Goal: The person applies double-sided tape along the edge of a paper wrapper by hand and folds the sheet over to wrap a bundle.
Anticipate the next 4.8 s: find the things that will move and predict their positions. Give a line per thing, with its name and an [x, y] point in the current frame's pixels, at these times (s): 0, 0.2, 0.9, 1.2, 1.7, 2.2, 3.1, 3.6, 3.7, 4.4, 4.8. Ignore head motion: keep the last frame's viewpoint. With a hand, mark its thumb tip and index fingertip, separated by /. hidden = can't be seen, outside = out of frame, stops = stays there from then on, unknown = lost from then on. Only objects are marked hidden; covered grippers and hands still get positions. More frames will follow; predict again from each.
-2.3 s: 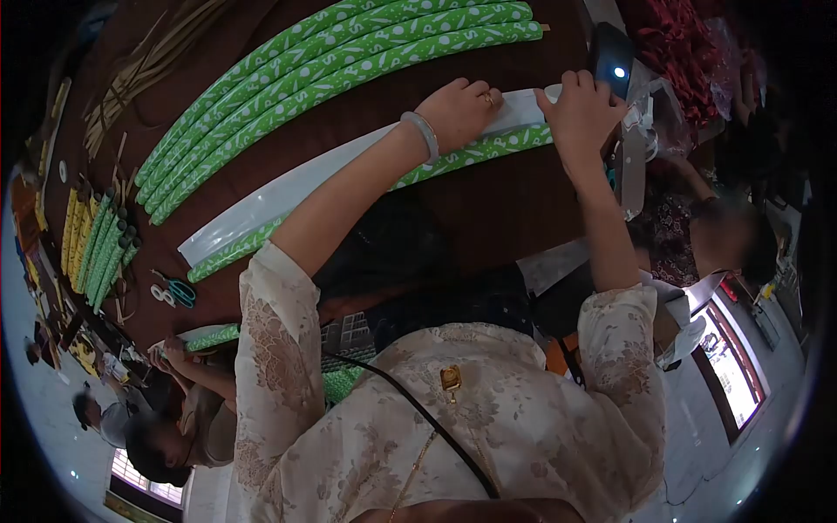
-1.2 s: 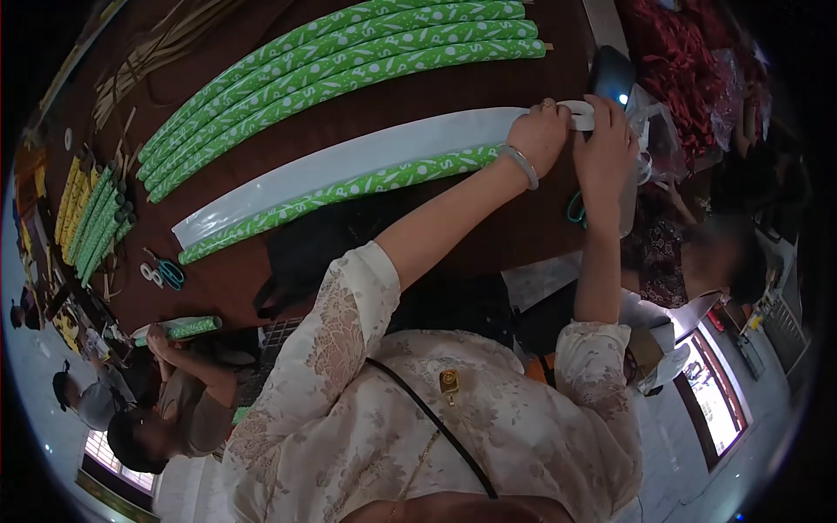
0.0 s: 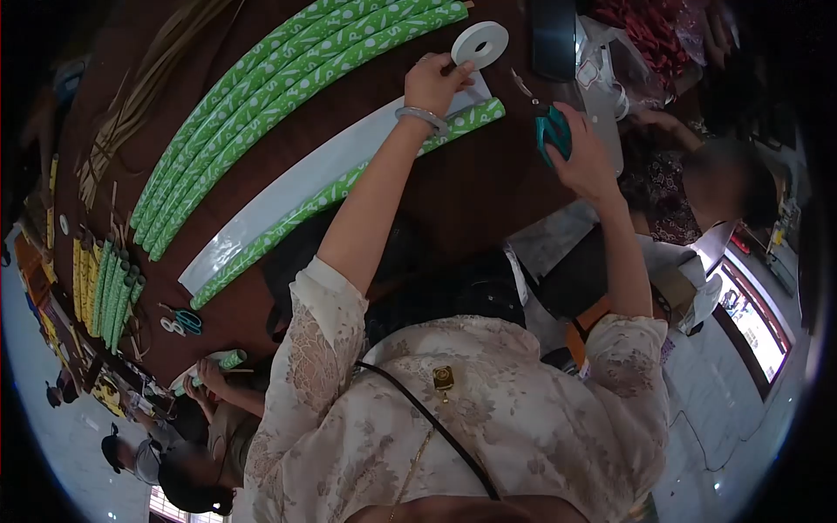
white double-sided tape roll: [480, 46] [482, 46] [486, 46] [486, 46] [486, 46] [475, 40] [534, 51] [525, 47] [529, 69] [534, 160] [535, 160]
teal-handled scissors: [544, 119] [536, 114] [521, 106] [520, 104] [518, 106] [518, 115] [555, 134] [562, 139] [564, 139] [579, 142] [583, 145]
left hand: [474, 64]/[467, 68] [474, 64]/[466, 65] [474, 63]/[467, 63] [473, 64]/[468, 64] [473, 65]/[467, 63] [463, 60]/[461, 56] [504, 64]/[506, 44] [536, 102]/[526, 86] [530, 132]/[522, 101] [515, 227]/[523, 195] [297, 235]/[283, 226]
right hand: [547, 148]/[558, 107] [543, 134]/[547, 96] [529, 118]/[528, 86] [527, 117]/[528, 87] [525, 119]/[525, 89] [516, 128]/[524, 102] [551, 147]/[560, 115] [543, 142]/[555, 112] [544, 138]/[560, 110] [575, 151]/[588, 133] [368, 175]/[361, 158]

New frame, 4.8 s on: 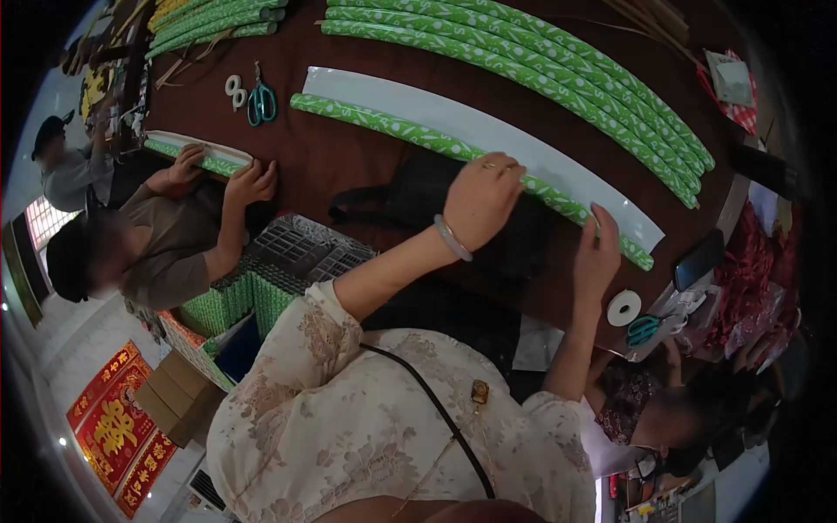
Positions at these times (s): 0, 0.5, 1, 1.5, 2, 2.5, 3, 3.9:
left hand: [520, 189]/[522, 172] [477, 149]/[479, 119] [475, 150]/[476, 118] [476, 145]/[479, 118] [477, 147]/[481, 120] [477, 146]/[481, 118] [463, 140]/[462, 109] [330, 88]/[317, 80]
right hand: [591, 220]/[595, 206] [490, 143]/[499, 125] [565, 159]/[571, 155] [660, 224]/[660, 217] [634, 208]/[644, 217] [663, 240]/[667, 244] stops

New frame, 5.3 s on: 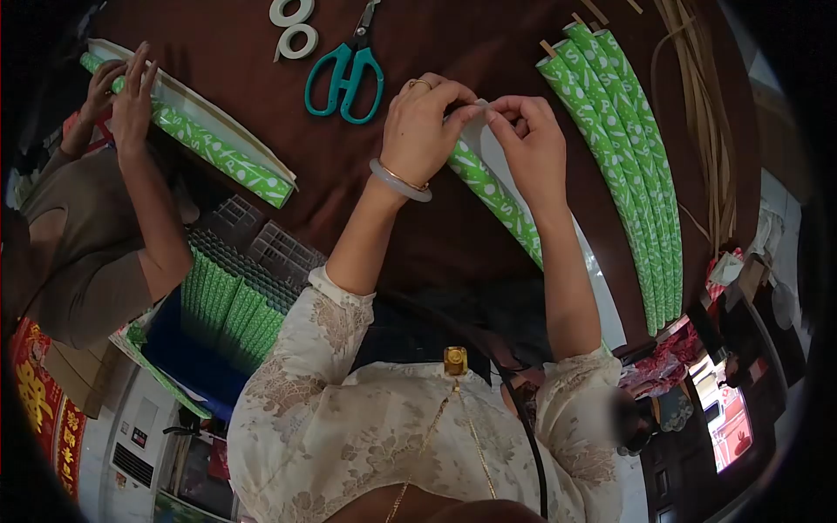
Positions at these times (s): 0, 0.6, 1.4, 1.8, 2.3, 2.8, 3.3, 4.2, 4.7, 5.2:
white tape backing strip: hidden hidden hidden hidden [483, 103] [610, 275] [618, 268] [618, 268] [618, 268] [612, 281]
left hand: [466, 110]/[463, 96] [467, 107]/[468, 100] [467, 98]/[465, 93] [471, 100]/[468, 95] [475, 98]/[471, 94] [472, 92]/[465, 87] [474, 90]/[466, 77] [539, 120]/[541, 107] [571, 226]/[583, 224] [576, 234]/[579, 239]
right hand: [494, 120]/[498, 115] [483, 107]/[491, 105] [492, 114]/[497, 111] [491, 114]/[497, 111] [491, 114]/[497, 111] [629, 303]/[628, 296] [634, 381]/[641, 376] [563, 289]/[572, 280] [590, 274]/[602, 263] [577, 254]/[587, 247]

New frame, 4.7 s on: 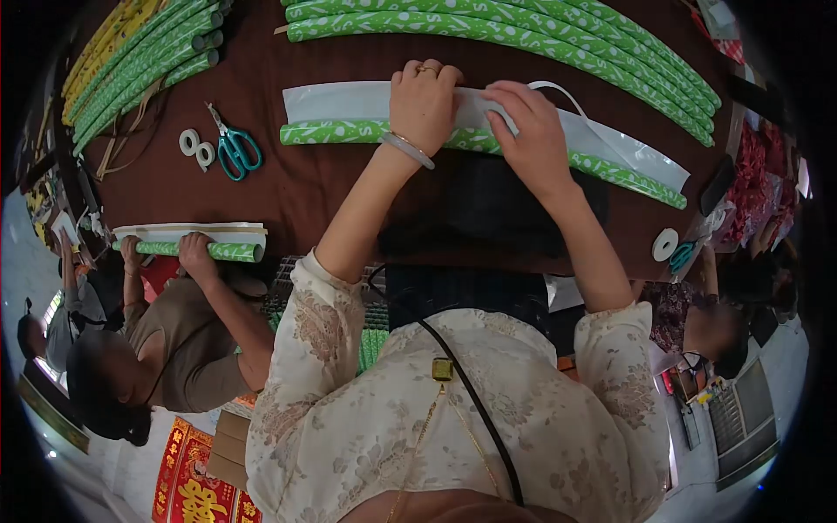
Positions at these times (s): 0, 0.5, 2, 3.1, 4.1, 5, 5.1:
green patterned wrapping paper sheet: [489, 126] [486, 129] [500, 130] [550, 141] [541, 139] [532, 136] [526, 134]
white tape backing strip: [565, 94] [571, 107] [599, 135] [697, 193] [713, 219] hidden hidden
right hand: [495, 115]/[490, 96] [485, 110]/[482, 97] [577, 128]/[581, 120] [659, 170]/[659, 172] [722, 224]/[725, 220] [594, 179]/[596, 156] [599, 178]/[596, 157]

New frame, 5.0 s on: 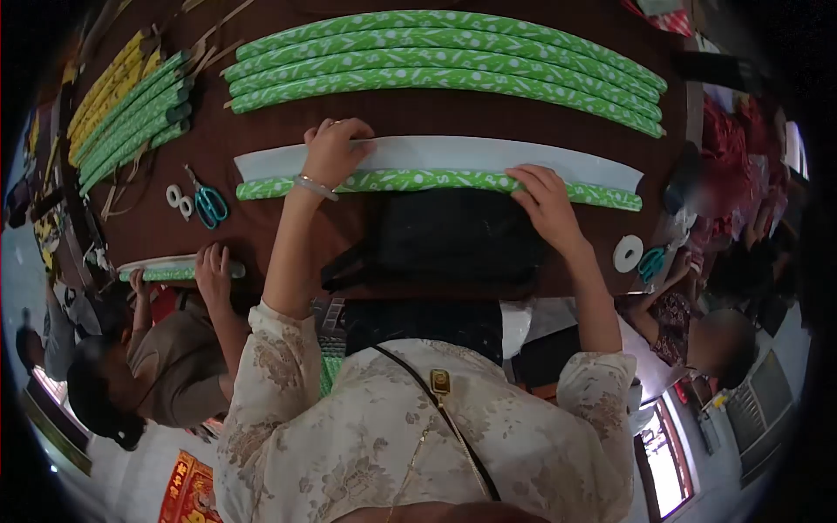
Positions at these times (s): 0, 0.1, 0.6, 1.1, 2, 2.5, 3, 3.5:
green patterned wrapping paper sheet: [441, 167] [434, 167] [412, 170] [400, 164] [433, 167] [455, 168] [461, 178] [470, 149]
left hand: [369, 146]/[366, 137] [368, 146]/[365, 137] [363, 168]/[364, 127] [356, 189]/[354, 173] [358, 189]/[359, 169] [356, 193]/[357, 172] [343, 205]/[346, 180] [349, 176]/[355, 151]
right hand: [514, 197]/[513, 174] [520, 195]/[512, 174] [530, 197]/[511, 172] [524, 198]/[511, 171] [528, 196]/[528, 171] [549, 206]/[559, 182] [597, 212]/[602, 192] [624, 194]/[629, 173]

